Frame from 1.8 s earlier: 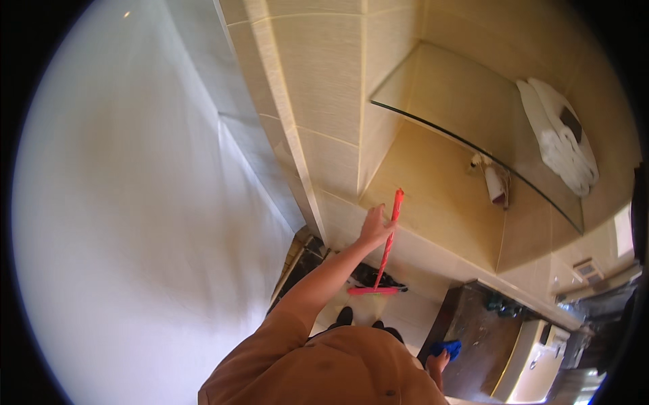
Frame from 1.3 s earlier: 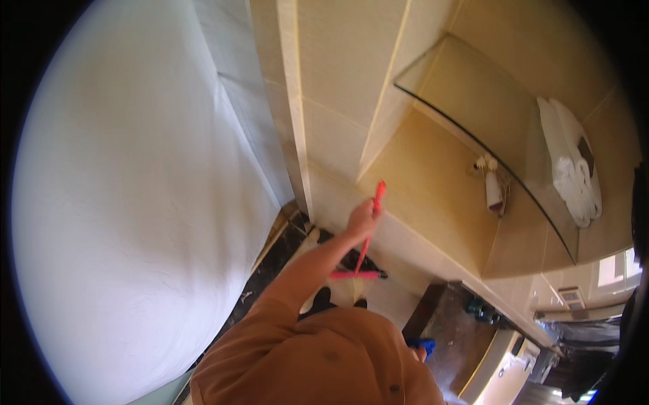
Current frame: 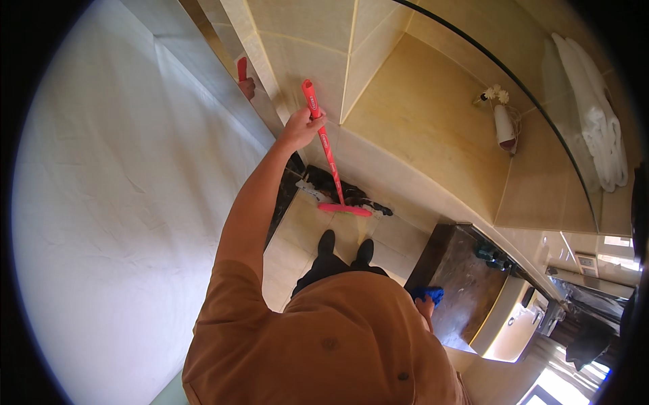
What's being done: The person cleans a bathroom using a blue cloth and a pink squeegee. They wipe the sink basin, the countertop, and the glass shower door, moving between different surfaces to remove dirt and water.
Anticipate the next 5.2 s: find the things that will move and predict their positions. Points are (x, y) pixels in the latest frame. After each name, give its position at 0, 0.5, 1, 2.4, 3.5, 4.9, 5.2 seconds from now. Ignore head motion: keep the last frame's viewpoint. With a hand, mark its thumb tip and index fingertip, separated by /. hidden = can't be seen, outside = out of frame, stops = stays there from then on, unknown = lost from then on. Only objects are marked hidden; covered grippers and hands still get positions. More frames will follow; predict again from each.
pink long-handled squeegee broom: (330, 157) (322, 156) (325, 156) (346, 187) (324, 165) (312, 151) (309, 154)
left hand: (325, 119)/(322, 116) (320, 122)/(317, 119) (320, 116)/(316, 114) (320, 151)/(317, 152) (302, 116)/(297, 113) (305, 139)/(293, 141) (306, 222)/(304, 225)

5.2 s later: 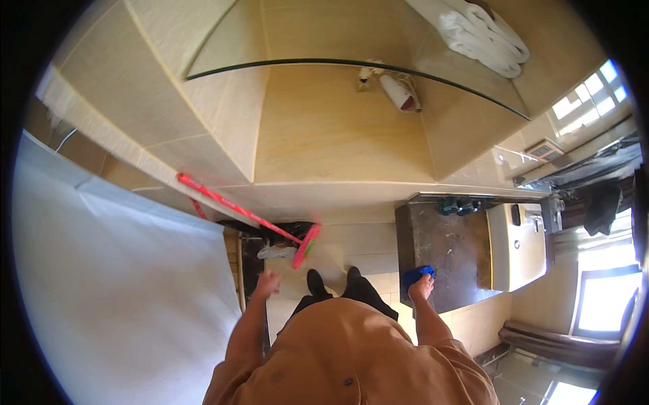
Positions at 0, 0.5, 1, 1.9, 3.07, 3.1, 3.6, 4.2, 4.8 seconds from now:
blue cloth: (420, 275) (413, 212) (384, 154) (399, 155) (354, 136) (367, 137) (354, 127) (266, 118) (400, 136)
left hand: (280, 275)/(280, 278) (282, 304)/(282, 305) (308, 273)/(305, 274) (299, 235)/(286, 221) (292, 176)/(282, 154) (294, 177)/(284, 155) (288, 176)/(277, 156) (288, 181)/(277, 160) (285, 175)/(278, 154)
right hand: (418, 284)/(424, 276) (426, 220)/(422, 211) (369, 174)/(385, 153) (382, 171)/(400, 155) (340, 149)/(355, 134) (353, 148)/(369, 135) (342, 140)/(357, 124) (267, 132)/(270, 114) (391, 144)/(401, 131)

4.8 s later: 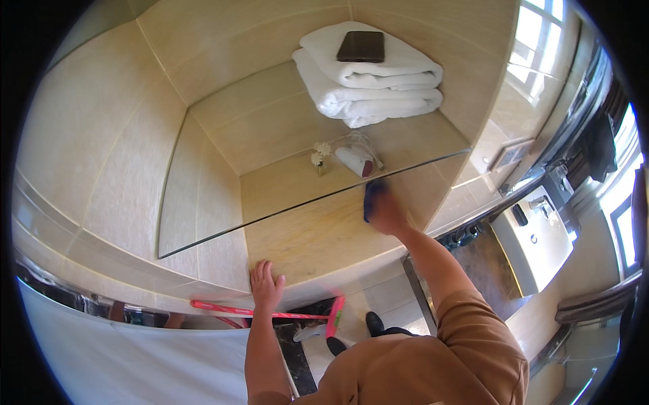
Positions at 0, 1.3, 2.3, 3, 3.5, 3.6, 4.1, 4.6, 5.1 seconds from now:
blue cloth: (374, 199) (404, 248) (178, 222) (329, 167) (207, 178) (196, 170) (265, 98) (306, 166) (197, 148)
right hand: (368, 212)/(374, 194) (419, 248)/(410, 240) (192, 245)/(174, 226) (336, 197)/(331, 161) (215, 202)/(206, 177) (199, 189)/(193, 168) (248, 117)/(257, 103) (307, 200)/(301, 155) (191, 171)/(192, 151)

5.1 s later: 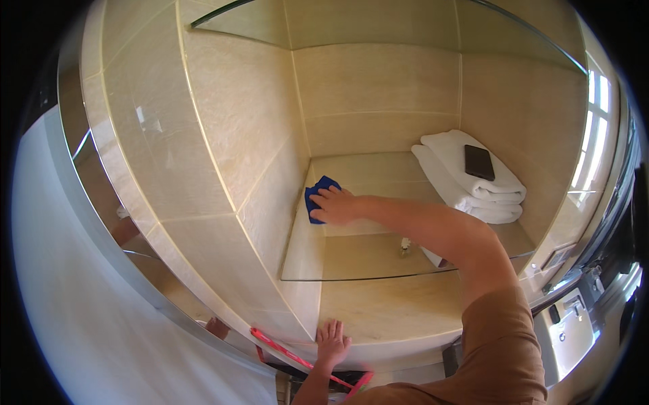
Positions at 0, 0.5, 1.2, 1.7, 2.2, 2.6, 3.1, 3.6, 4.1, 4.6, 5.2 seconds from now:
blue cloth: (321, 198) (377, 155) (311, 198) (408, 198) (508, 236) (505, 243) (600, 156) (534, 192) (548, 179) (576, 161) (598, 189)
right hand: (313, 216)/(312, 198) (367, 170)/(361, 166) (303, 216)/(304, 198) (391, 215)/(402, 199) (511, 244)/(514, 233) (498, 263)/(505, 246) (601, 166)/(611, 154) (537, 212)/(538, 188) (547, 202)/(550, 174) (557, 171)/(585, 154) (583, 187)/(598, 185)

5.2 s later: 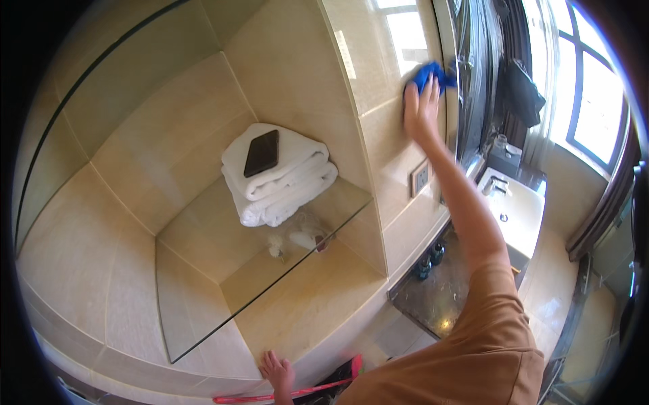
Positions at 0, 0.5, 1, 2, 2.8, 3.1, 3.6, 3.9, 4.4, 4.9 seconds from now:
blue cloth: (429, 79) (413, 50) outside (369, 153) (394, 208) (396, 234) (258, 347) (229, 350) (199, 340) (177, 274)
left hand: (285, 360)/(270, 351) (396, 238)/(386, 198) (392, 194)/(358, 158) (378, 195)/(350, 162) (357, 326)/(339, 313) (323, 361)/(304, 354) (281, 401)/(262, 394) outside/(214, 401) (200, 368)/(175, 360) (204, 369)/(179, 367)
right hand: (404, 90)/(428, 74) (391, 66)/(411, 42) (315, 19)/outside (358, 196)/(360, 152) (375, 224)/(394, 204) (391, 248)/(398, 229) (261, 354)/(256, 342) (227, 354)/(227, 340) (203, 353)/(198, 335) (172, 275)/(175, 268)

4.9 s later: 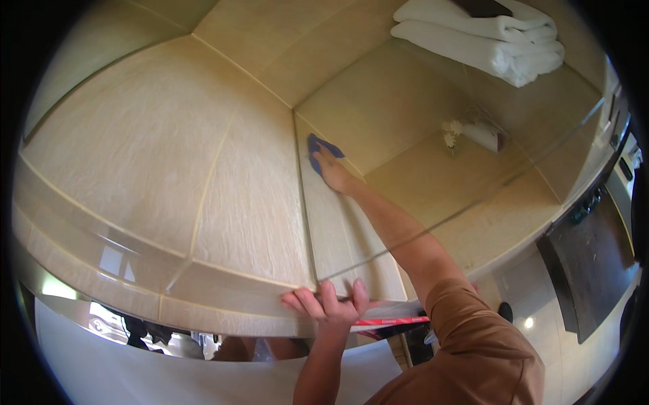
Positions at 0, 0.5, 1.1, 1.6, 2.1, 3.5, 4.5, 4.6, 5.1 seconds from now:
blue cloth: (321, 152) (373, 183) (361, 242) (386, 240) (374, 249) (416, 256) (417, 264) (427, 221) (435, 191)
right hand: (316, 152)/(319, 145) (365, 181)/(367, 179) (363, 268)/(361, 239) (380, 239)/(382, 230) (375, 258)/(374, 239) (408, 282)/(405, 259) (413, 290)/(406, 269) (425, 244)/(422, 225) (431, 215)/(427, 195)

